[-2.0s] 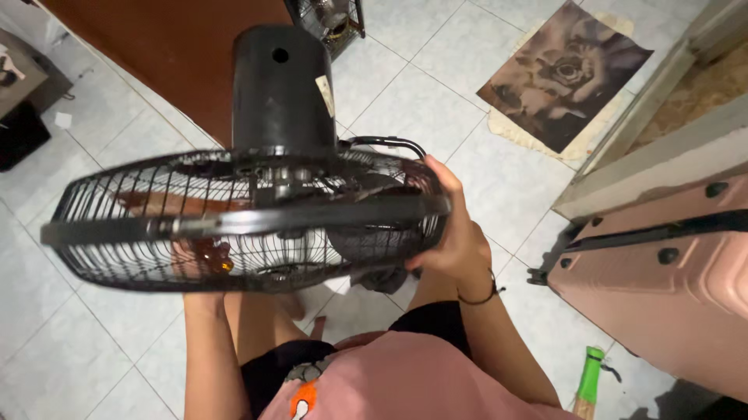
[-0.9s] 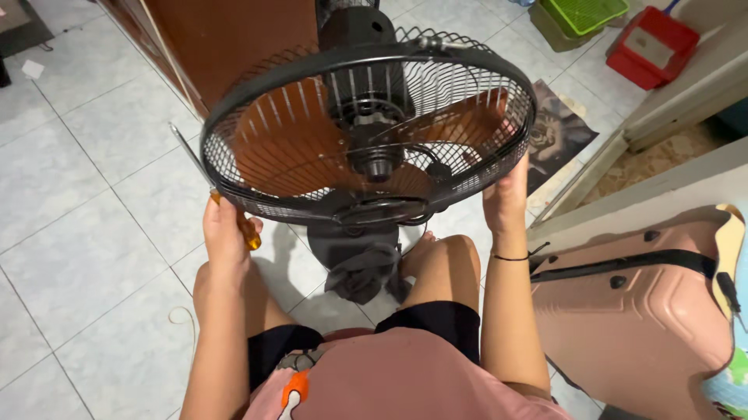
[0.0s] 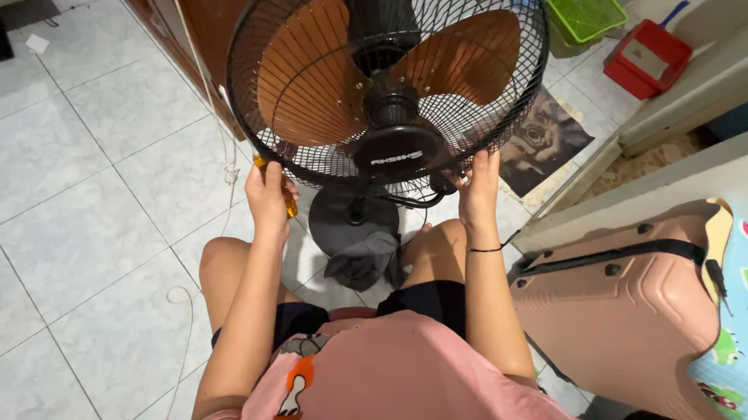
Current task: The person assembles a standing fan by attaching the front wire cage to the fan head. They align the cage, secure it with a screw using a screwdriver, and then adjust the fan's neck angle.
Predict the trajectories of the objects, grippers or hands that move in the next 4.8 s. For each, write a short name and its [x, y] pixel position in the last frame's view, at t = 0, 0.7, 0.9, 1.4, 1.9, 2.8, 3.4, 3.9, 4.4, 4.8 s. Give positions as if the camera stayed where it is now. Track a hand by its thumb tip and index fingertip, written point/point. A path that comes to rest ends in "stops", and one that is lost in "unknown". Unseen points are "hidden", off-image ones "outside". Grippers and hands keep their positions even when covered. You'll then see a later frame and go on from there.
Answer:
screwdriver with amber handle: [264, 166] [261, 157] [261, 157] [244, 169] [249, 221] [734, 257] [742, 267] [718, 266] [721, 293] [721, 293]
left hand: [274, 161]/[281, 165] [275, 153]/[281, 160] [274, 154]/[280, 158] [260, 163]/[263, 152] [251, 224]/[271, 216] [383, 280]/[386, 262] [375, 282]/[376, 263] [373, 282]/[370, 260] [356, 283]/[349, 261] [267, 173]/[254, 163]
right hand: [484, 151]/[481, 134] [488, 156]/[482, 138] [484, 157]/[477, 141] [520, 145]/[543, 120] [443, 213]/[456, 190] [667, 256]/[657, 251] [722, 292]/[738, 291] [735, 291]/outside unknown

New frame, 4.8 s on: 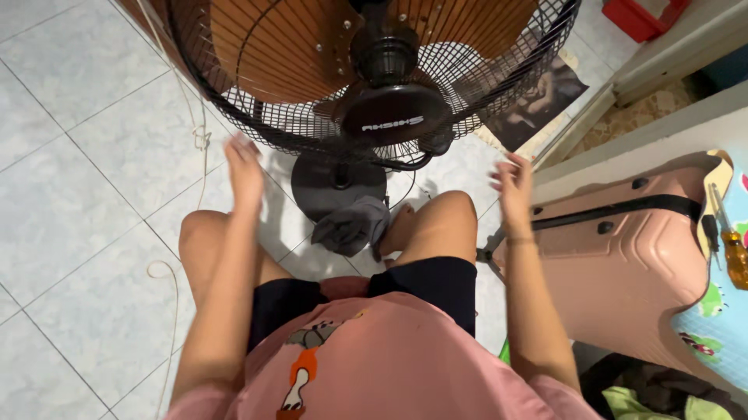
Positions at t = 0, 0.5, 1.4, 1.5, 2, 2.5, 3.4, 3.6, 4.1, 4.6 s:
black standing fan with orange blades: [386, 58] [391, 72] [398, 65] [399, 66] [409, 52] [422, 20] [459, 3] outside [468, 6] [461, 17]
left hand: [255, 141]/[239, 130] [259, 107]/[272, 111] [263, 135]/[272, 135] [264, 136]/[272, 136] [262, 124]/[271, 123] [261, 109]/[270, 118] [267, 100]/[278, 109] [270, 104]/[280, 112] stops
right hand: [503, 165]/[509, 154] [447, 115]/[434, 112] [460, 112]/[443, 121] [461, 112]/[442, 120] [470, 103]/[454, 105] [484, 87]/[460, 97] [495, 76]/[475, 94] [495, 80]/[474, 95] [487, 88]/[464, 103] [476, 85]/[447, 84]

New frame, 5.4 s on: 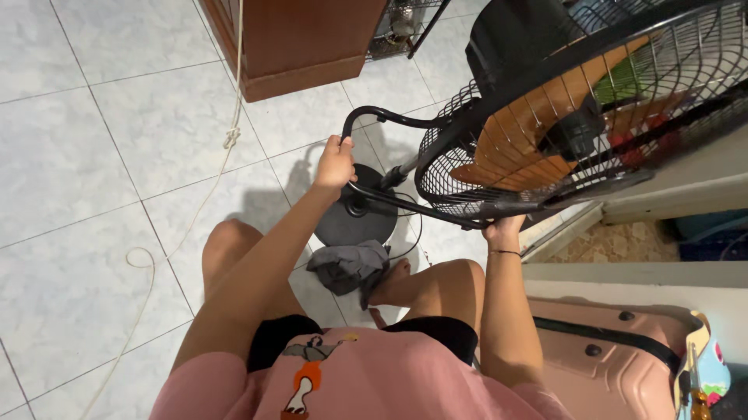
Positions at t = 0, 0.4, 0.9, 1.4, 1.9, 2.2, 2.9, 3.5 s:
black standing fan with orange blades: [568, 134] [577, 134] [568, 130] [565, 131] [557, 155] [528, 153] [499, 143] [491, 136]
left hand: [349, 139]/[352, 147] [350, 138]/[353, 148] [349, 142]/[353, 150] [349, 143]/[352, 151] [349, 132]/[352, 141] [343, 122]/[343, 125] [330, 117]/[369, 101] [332, 92]/[369, 82]
right hand: [524, 184]/[503, 180] [530, 189]/[503, 180] [528, 185]/[505, 177] [527, 182]/[504, 171] [519, 193]/[494, 178] [506, 200]/[489, 194] [615, 208]/[570, 168] [600, 214]/[581, 183]

